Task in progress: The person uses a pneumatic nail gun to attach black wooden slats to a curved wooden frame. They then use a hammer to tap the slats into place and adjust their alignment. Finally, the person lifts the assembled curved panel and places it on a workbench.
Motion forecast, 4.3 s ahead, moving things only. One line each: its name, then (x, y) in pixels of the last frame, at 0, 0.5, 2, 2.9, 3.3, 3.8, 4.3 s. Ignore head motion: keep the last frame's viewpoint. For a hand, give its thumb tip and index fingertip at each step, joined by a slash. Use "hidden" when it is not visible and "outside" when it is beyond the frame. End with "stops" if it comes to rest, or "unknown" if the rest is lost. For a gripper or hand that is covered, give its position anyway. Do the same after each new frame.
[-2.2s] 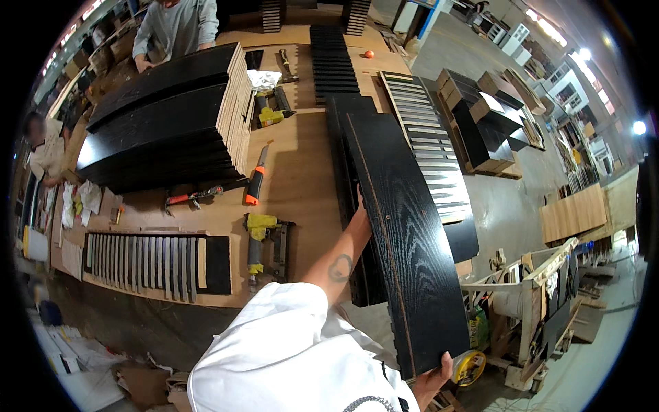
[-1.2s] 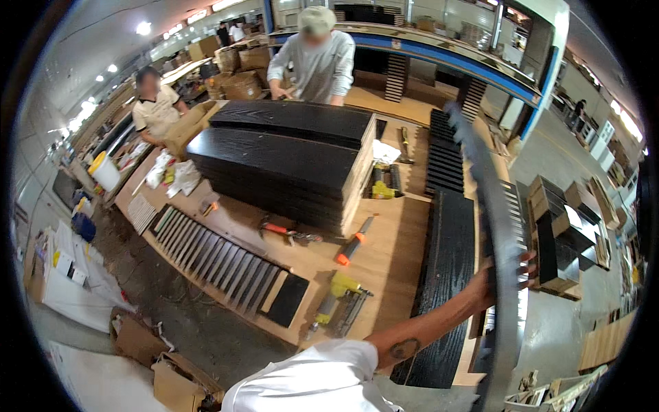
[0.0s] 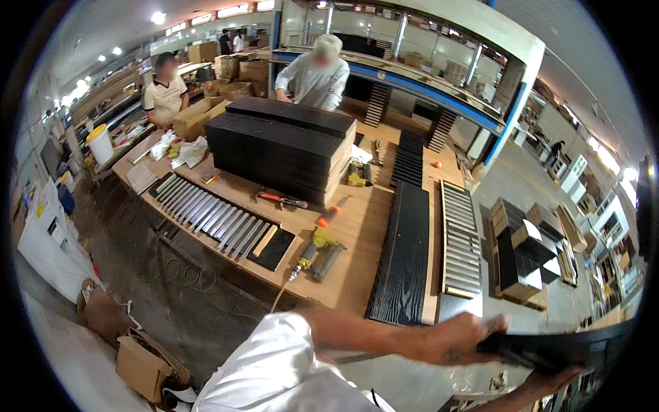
black slatted wooden panel: (561, 348) (464, 262) (406, 247) (408, 256) stops
left hand: (492, 354)/(498, 332) (435, 303)/(423, 257) (384, 289)/(371, 279) (369, 318)/(361, 309) (367, 318)/(363, 315) (363, 317)/(359, 315) (362, 318)/(358, 318)
right hand: (580, 360)/(585, 345) (489, 278)/(497, 276) (414, 303)/(420, 293) (410, 329)/(417, 323) stops

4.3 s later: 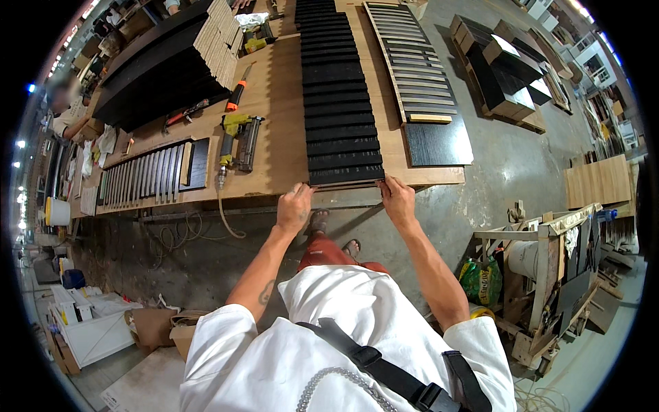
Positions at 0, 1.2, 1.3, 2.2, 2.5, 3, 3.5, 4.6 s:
black slatted wooden panel: (339, 95) (333, 91) (330, 91) (326, 66) (319, 65) (322, 75) (330, 89) (279, 105)
left hand: (311, 191)/(307, 192) (310, 195)/(307, 182) (307, 193)/(303, 179) (309, 64)/(318, 75) (306, 77)/(314, 82) (311, 158)/(324, 165) (311, 154)/(318, 156) (174, 269)/(180, 270)
right hand: (380, 183)/(382, 175) (380, 185)/(383, 176) (385, 184)/(386, 173) (370, 60)/(380, 75) (375, 63)/(381, 85) (401, 155)/(386, 164) (399, 152)/(381, 154) (183, 226)/(187, 223)

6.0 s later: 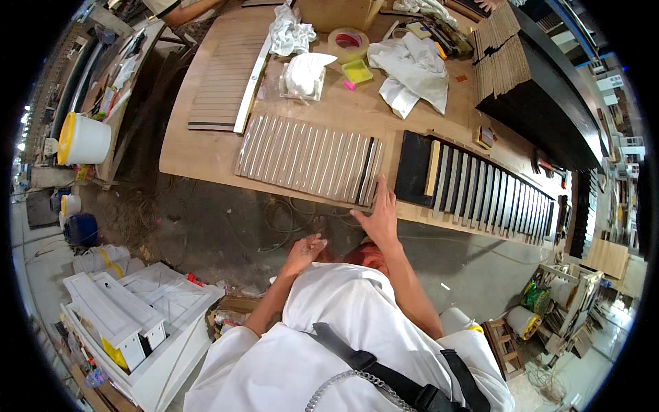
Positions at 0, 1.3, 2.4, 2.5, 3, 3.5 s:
small bunch of taped strips: (364, 171) (364, 162) (457, 177) (456, 180) stops
wider bunch of taped strips: (325, 163) (325, 163) (325, 163) (325, 163) (316, 157) (330, 146)
left hand: (325, 244)/(319, 239) (301, 239)/(299, 229) (286, 225)/(284, 223) (262, 209)/(261, 208) (237, 176)/(228, 152) (240, 175)/(230, 151)
right hand: (353, 213)/(383, 178) (348, 184)/(389, 164) (431, 190)/(472, 186) (422, 196)/(460, 187) (297, 189)/(335, 158) (326, 181)/(362, 145)

